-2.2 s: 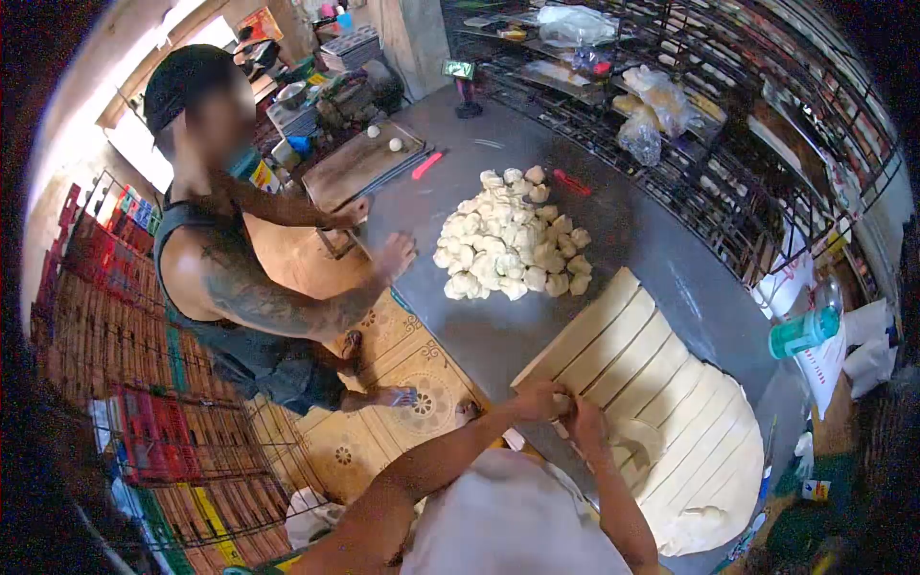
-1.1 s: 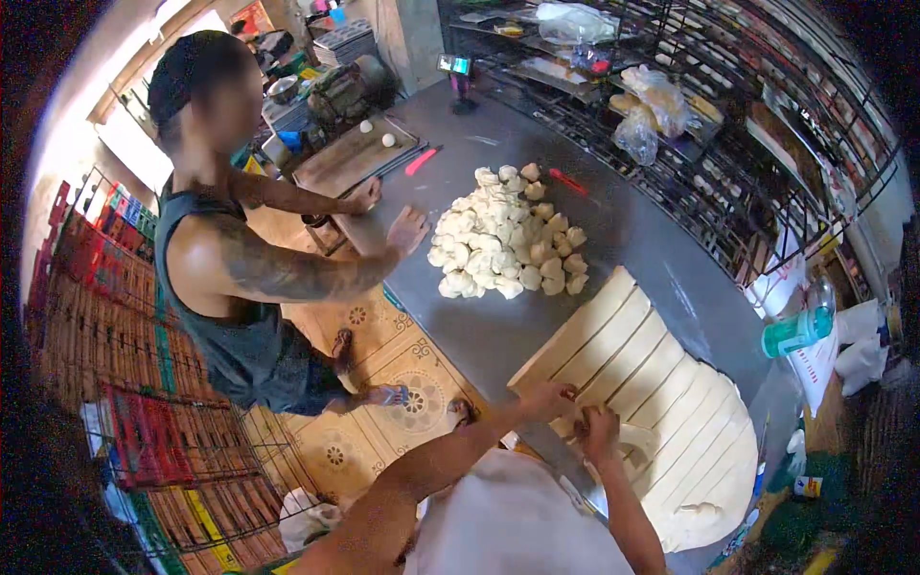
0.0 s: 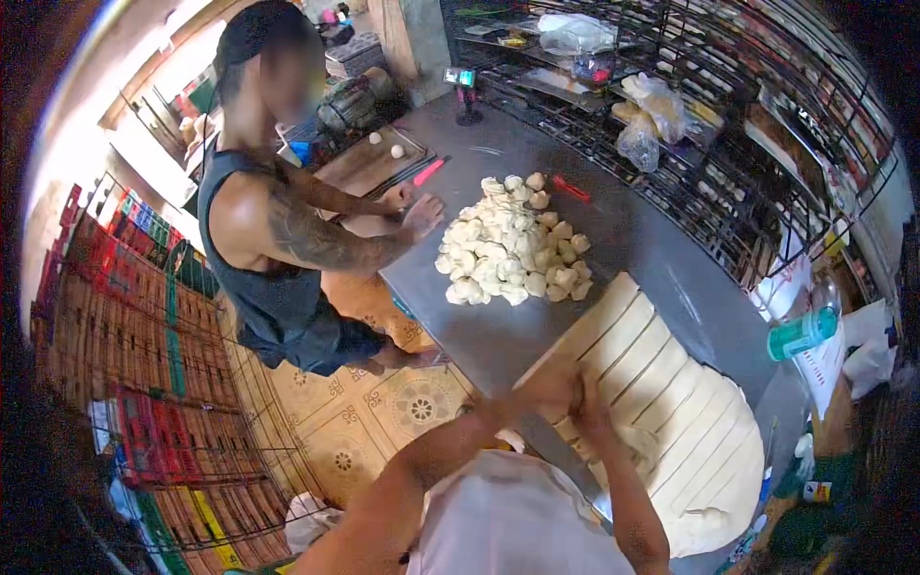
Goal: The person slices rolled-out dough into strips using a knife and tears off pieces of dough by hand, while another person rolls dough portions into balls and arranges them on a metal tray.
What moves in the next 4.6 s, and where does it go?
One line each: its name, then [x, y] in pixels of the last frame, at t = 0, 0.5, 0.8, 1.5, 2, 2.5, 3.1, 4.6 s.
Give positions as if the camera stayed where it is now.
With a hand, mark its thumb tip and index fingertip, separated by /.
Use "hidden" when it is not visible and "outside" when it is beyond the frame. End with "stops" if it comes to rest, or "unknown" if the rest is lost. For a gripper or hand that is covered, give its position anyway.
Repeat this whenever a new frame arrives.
dough strip: [627, 441] [618, 439] [617, 432] [578, 391] [556, 393] [563, 397] [521, 401] [516, 400]
left hand: [575, 384]/[583, 355] [604, 418]/[605, 414] [615, 413]/[613, 406] [559, 357]/[561, 330] [558, 390]/[560, 385] [565, 392]/[563, 385] [562, 340]/[553, 325] [560, 332]/[553, 319]
right hand: [577, 406]/[582, 394] [597, 428]/[608, 411] [607, 414]/[612, 407] [561, 377]/[570, 354] [553, 398]/[558, 383] [557, 397]/[561, 383] [536, 400]/[540, 398] [518, 409]/[522, 395]

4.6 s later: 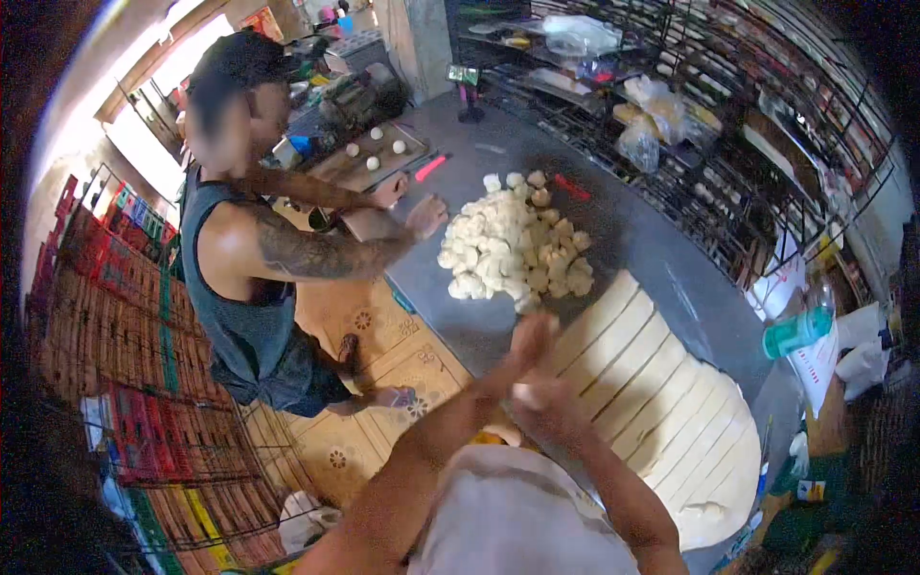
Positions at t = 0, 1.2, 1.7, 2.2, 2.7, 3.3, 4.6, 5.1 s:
dough strip: [589, 322] [584, 328] [525, 303] [506, 313] [613, 407] [636, 412] [642, 422] [646, 420]
small dough piece: hidden hidden hidden hidden hidden hidden [536, 358] [575, 318]
left hand: [565, 327]/[557, 313] [625, 285]/[631, 275] [488, 297]/[494, 279] [460, 343]/[453, 327] [544, 383]/[536, 388] [557, 389]/[546, 393] [553, 351]/[544, 341] [577, 394]/[570, 386]
right hand: [527, 401]/[531, 387] [559, 420]/[571, 413] [550, 336]/[563, 337] [532, 370]/[526, 362] [619, 421]/[630, 394] [550, 417]/[556, 393] [549, 418]/[548, 394] [569, 404]/[567, 387]

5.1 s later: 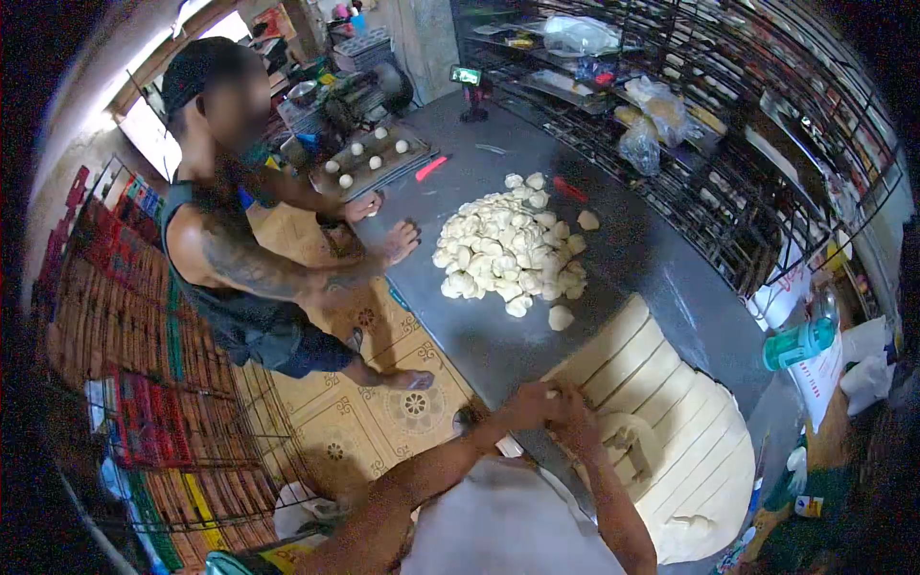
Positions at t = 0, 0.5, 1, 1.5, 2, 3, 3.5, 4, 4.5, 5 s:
dough strip: [627, 428] [621, 432] [627, 434] [623, 440] [630, 447] [624, 458] [625, 458] [602, 450] [577, 432] [577, 431]
left hand: [562, 397]/[556, 389] [551, 359]/[543, 352] [569, 404]/[570, 401] [548, 356]/[543, 339] [562, 416]/[560, 413] [564, 409]/[572, 397] [583, 421]/[582, 423] [578, 367]/[571, 348] [567, 417]/[573, 405] [576, 419]/[583, 411]
right hand: [550, 407]/[550, 389] [550, 393]/[557, 375] [560, 409]/[571, 394] [529, 421]/[535, 395] [557, 428]/[566, 418] [563, 414]/[564, 405] [584, 432]/[591, 419] [565, 416]/[568, 404] [575, 436]/[575, 409] [569, 431]/[570, 409]

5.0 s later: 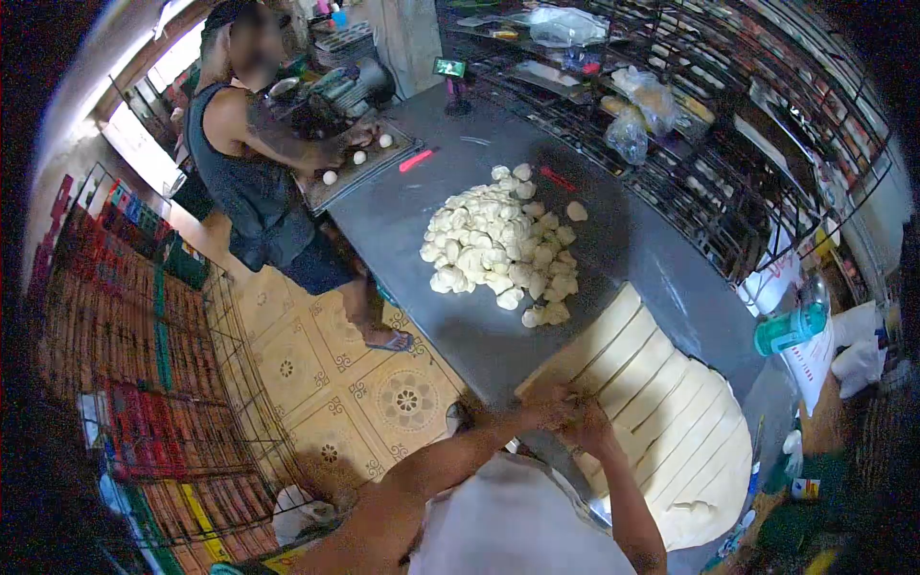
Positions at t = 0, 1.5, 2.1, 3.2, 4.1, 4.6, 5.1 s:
dough strip: [575, 423] [552, 410] [556, 402] [549, 394] [551, 419] hidden hidden
left hand: [573, 410]/[579, 402] [543, 399]/[547, 386] [553, 370]/[545, 362] [551, 394]/[542, 393] [546, 415]/[552, 414] [570, 342]/[578, 339] [635, 295]/[634, 293]
right hand: [567, 423]/[567, 401] [543, 404]/[543, 379] [545, 393]/[549, 375] [544, 402]/[546, 388] [553, 423]/[555, 402] [600, 415]/[607, 402] [604, 412]/[610, 405]

